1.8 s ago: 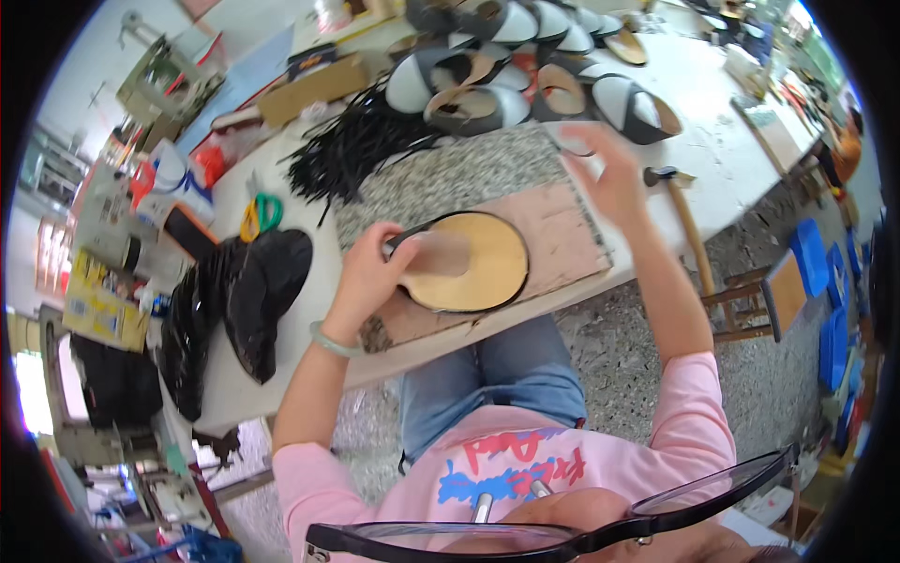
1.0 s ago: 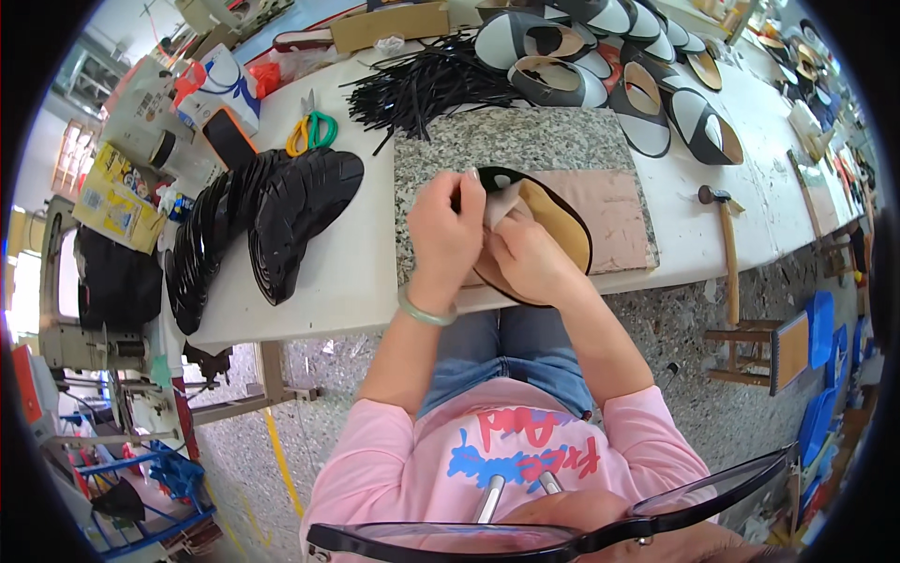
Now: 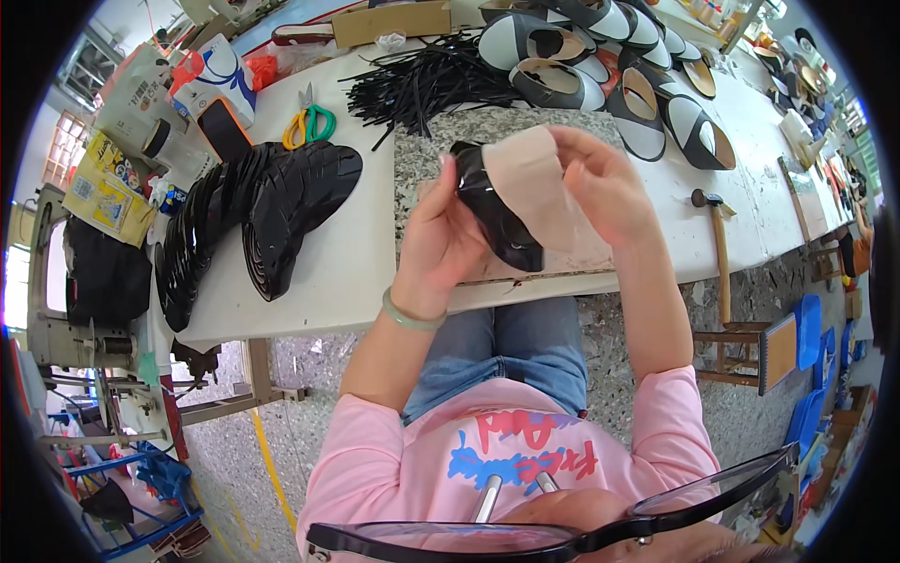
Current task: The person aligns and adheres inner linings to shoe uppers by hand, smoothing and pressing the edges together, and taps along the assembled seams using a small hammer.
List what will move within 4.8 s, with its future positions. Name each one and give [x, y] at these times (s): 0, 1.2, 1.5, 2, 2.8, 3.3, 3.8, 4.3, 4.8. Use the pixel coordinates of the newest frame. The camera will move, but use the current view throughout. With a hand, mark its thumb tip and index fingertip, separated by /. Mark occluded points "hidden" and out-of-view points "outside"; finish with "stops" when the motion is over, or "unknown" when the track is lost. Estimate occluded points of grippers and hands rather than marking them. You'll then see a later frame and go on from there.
black shoe upper with beige lining: [517, 194] [523, 186] [521, 189] [525, 177] [562, 223] [537, 160] [525, 163] [504, 163] [484, 164]
left hand: [442, 158]/[488, 147] [496, 232]/[495, 221] [503, 232]/[489, 218] [499, 232]/[489, 217] [546, 183]/[558, 190] [513, 205]/[508, 198] [508, 201]/[496, 194] [483, 191]/[477, 189] [464, 198]/[457, 189]
right hand: [558, 164]/[538, 129] [532, 232]/[544, 217] [529, 231]/[543, 218] [536, 227]/[526, 217] [609, 232]/[604, 198] [568, 241]/[563, 234] [560, 227]/[548, 217] [526, 229]/[517, 208] [506, 232]/[506, 210]

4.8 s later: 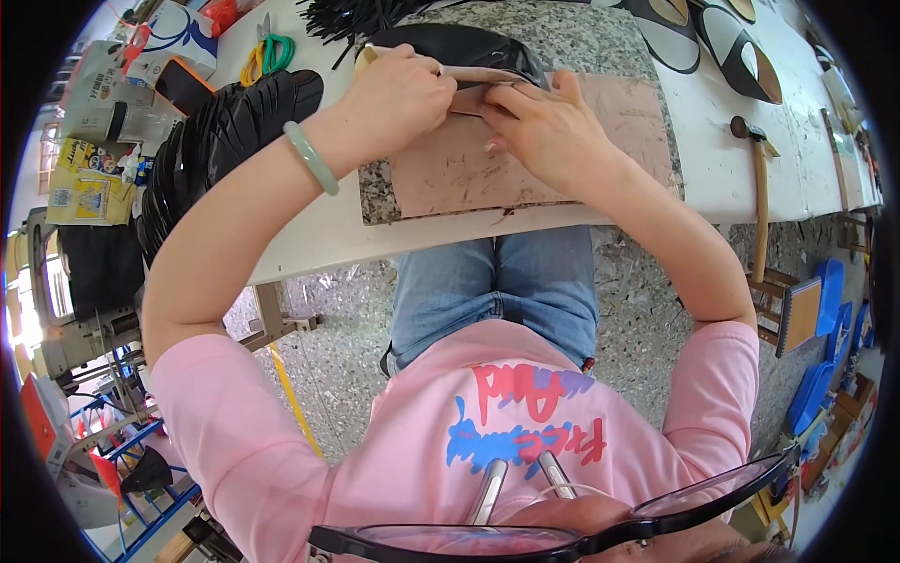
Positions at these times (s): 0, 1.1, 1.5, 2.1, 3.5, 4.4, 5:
black shoe upper with beige lining: [461, 68] [414, 70] [512, 111] [535, 140] [529, 152] [520, 166] [515, 156]
left hand: [439, 110]/[430, 100] outside [519, 142]/[491, 111] [490, 141]/[487, 131] [522, 140]/[525, 85] [533, 129]/[489, 123] [497, 124]/[469, 107]
right hand: [494, 148]/[493, 121] [474, 98]/[475, 102] [536, 105]/[535, 39] [574, 154]/[566, 147] [546, 173]/[564, 114] [588, 154]/[591, 129] [548, 138]/[527, 114]

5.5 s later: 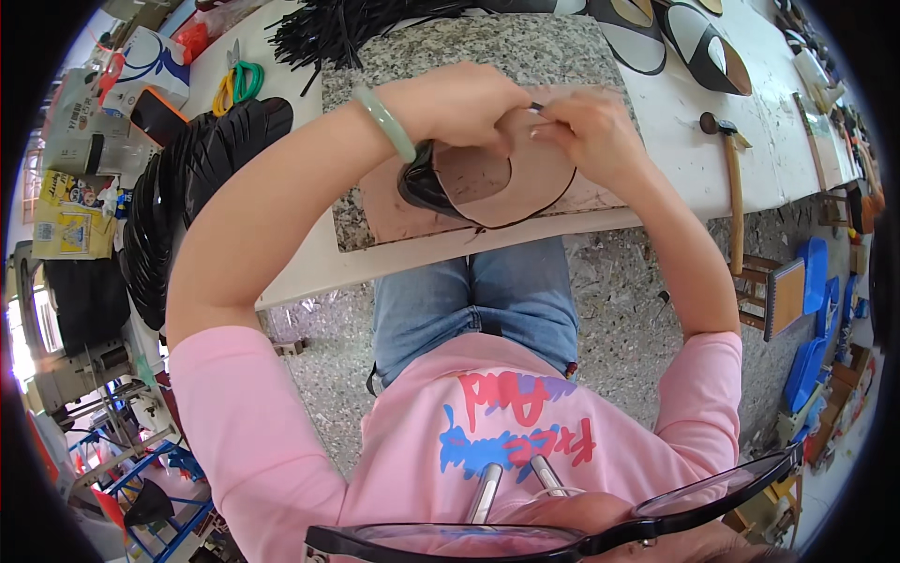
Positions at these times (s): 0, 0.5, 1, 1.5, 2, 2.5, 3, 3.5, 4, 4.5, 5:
black shoe upper with beige lining: [489, 169] [478, 158] [474, 147] [472, 154] [470, 153] [474, 162] stops
left hand: [500, 144]/[502, 123] [468, 151]/[465, 125] [456, 137]/[442, 125] [449, 131]/[434, 124] [449, 148]/[432, 129] [439, 144]/[428, 127] [423, 138]/[414, 124] [408, 145]/[415, 124] [403, 134]/[410, 124] [422, 200]/[428, 124] [416, 108]/[432, 85]
right hand: [543, 133]/[541, 115] [500, 137]/[507, 107] [490, 122]/[516, 115] [491, 131]/[509, 114] [520, 172]/[503, 144] [503, 168]/[476, 139] [482, 171]/[469, 152] [460, 185]/[447, 168] [457, 187]/[441, 170] [457, 171]/[425, 155] [478, 207]/[446, 179]

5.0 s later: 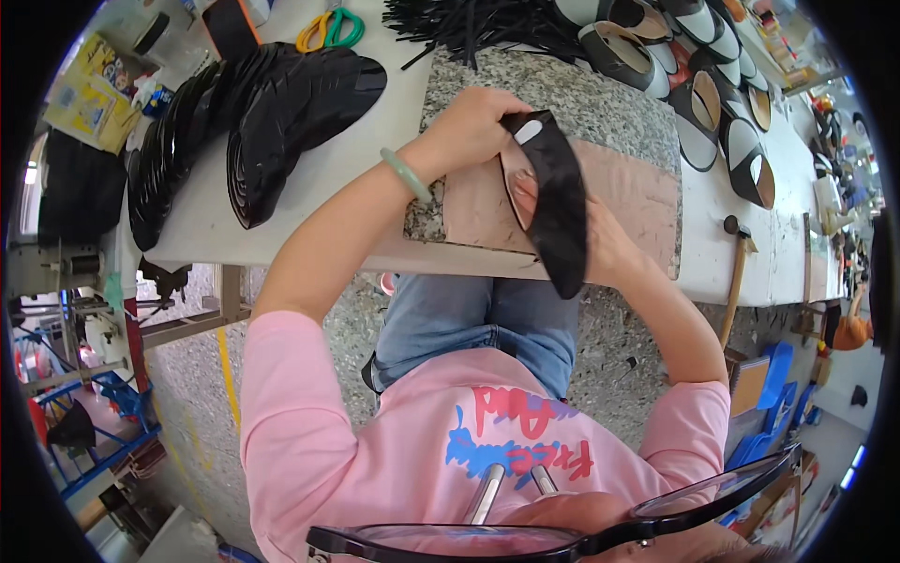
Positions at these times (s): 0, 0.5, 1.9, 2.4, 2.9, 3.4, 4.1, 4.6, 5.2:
black shoe upper with beige lining: [548, 197] [584, 178] [611, 181] [605, 189] [583, 167] [585, 167] [616, 197] [558, 163] [430, 173]
small wooden-handled hammer: [738, 267] [738, 267] [738, 267] [738, 267] [739, 260] [678, 201] [652, 236] [597, 220] [535, 209]
left hand: [512, 128]/[533, 114] [515, 128]/[528, 111] [564, 140]/[568, 115] [562, 169]/[567, 143] [593, 136]/[583, 112] [588, 133]/[590, 126] [598, 166]/[612, 156] [482, 191]/[481, 170] [389, 202]/[381, 184]
right hand: [540, 237]/[522, 203] [525, 134]/[535, 114] [533, 190]/[541, 162] [588, 299]/[583, 248] [726, 259]/[741, 259] [661, 208]/[676, 171] [634, 249]/[642, 210] [590, 234]/[574, 189] [540, 229]/[524, 189]

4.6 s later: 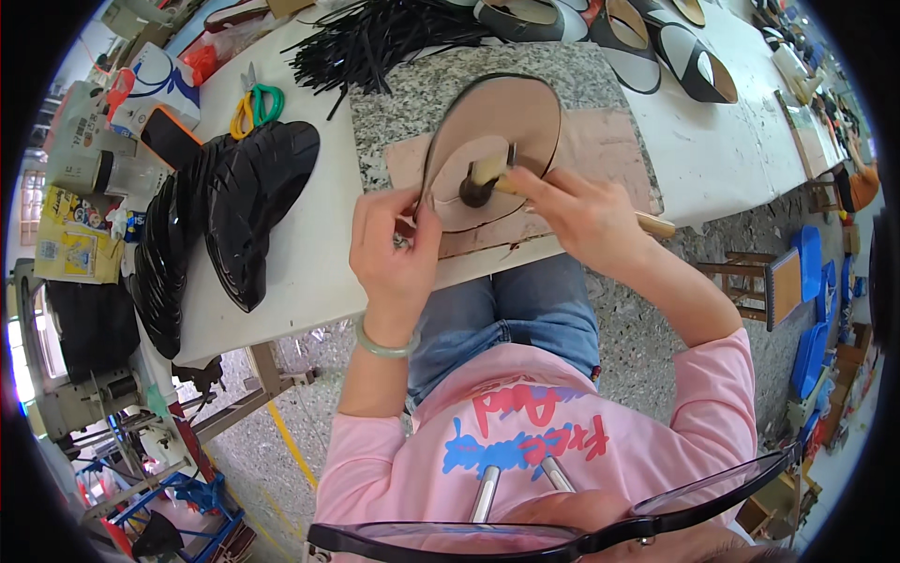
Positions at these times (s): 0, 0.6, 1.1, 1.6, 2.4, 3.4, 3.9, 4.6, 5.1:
black shoe upper with beige lining: [488, 152] [379, 209] [395, 227] [370, 244] [232, 199] [263, 178] stops
black shoe upper with beige lining: [697, 65] [697, 65] [697, 65] [697, 65] [697, 65] [583, 94] [539, 199] [520, 192] [533, 141]
small wooden-handled hammer: [541, 193] [456, 215] [420, 238] [445, 219] [706, 196] [725, 169] stops
left hand: [427, 208]/[416, 191] [354, 248]/[344, 233] [385, 267]/[363, 260] [344, 283]/[338, 263] [212, 219]/[183, 210] [479, 163]/[509, 150] [479, 183]/[461, 152] [443, 122]/[440, 143] [469, 162]/[470, 140]
right hand: [550, 205]/[512, 171] [497, 221]/[465, 190] [491, 235]/[449, 211] [505, 223]/[487, 174] [697, 207]/[721, 167] [611, 135]/[593, 107] [493, 215]/[493, 180] [494, 225]/[494, 221] [602, 188]/[585, 176]

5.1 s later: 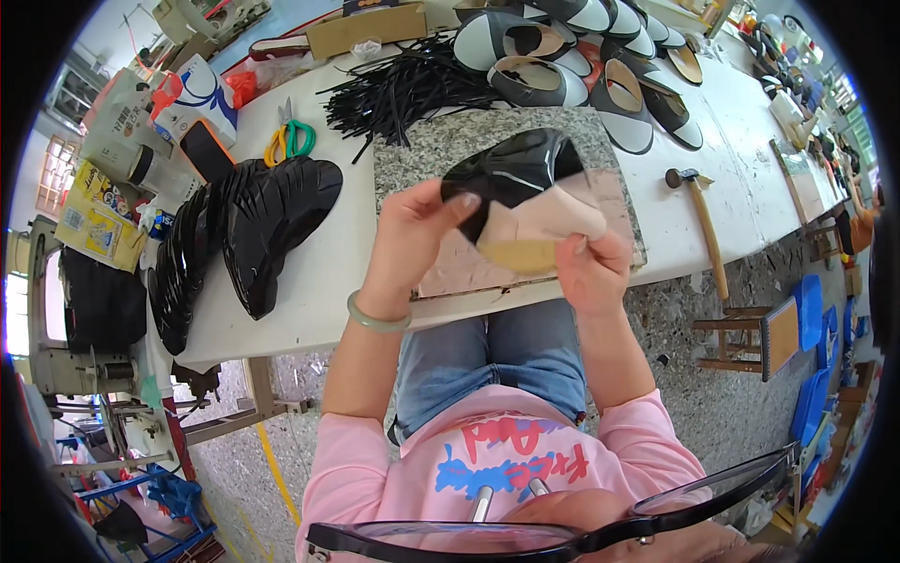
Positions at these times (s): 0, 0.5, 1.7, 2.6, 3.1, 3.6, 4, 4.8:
black shoe upper with beige lining: [523, 197] [506, 168] [543, 204] [503, 187] [501, 188] [494, 181] [498, 191] [492, 164]
left hand: [471, 213]/[474, 194] [445, 181]/[483, 167] [529, 283]/[549, 240] [491, 232]/[479, 223] [489, 230]/[475, 221] [477, 225]/[479, 226] [520, 237]/[503, 233] [498, 220]/[481, 214]
right hand: [579, 237]/[564, 227] [571, 188]/[547, 162] [581, 257]/[569, 232] [521, 229]/[529, 216] [522, 229]/[531, 220] [530, 236]/[520, 221] [536, 237]/[537, 225] [543, 259]/[544, 254]

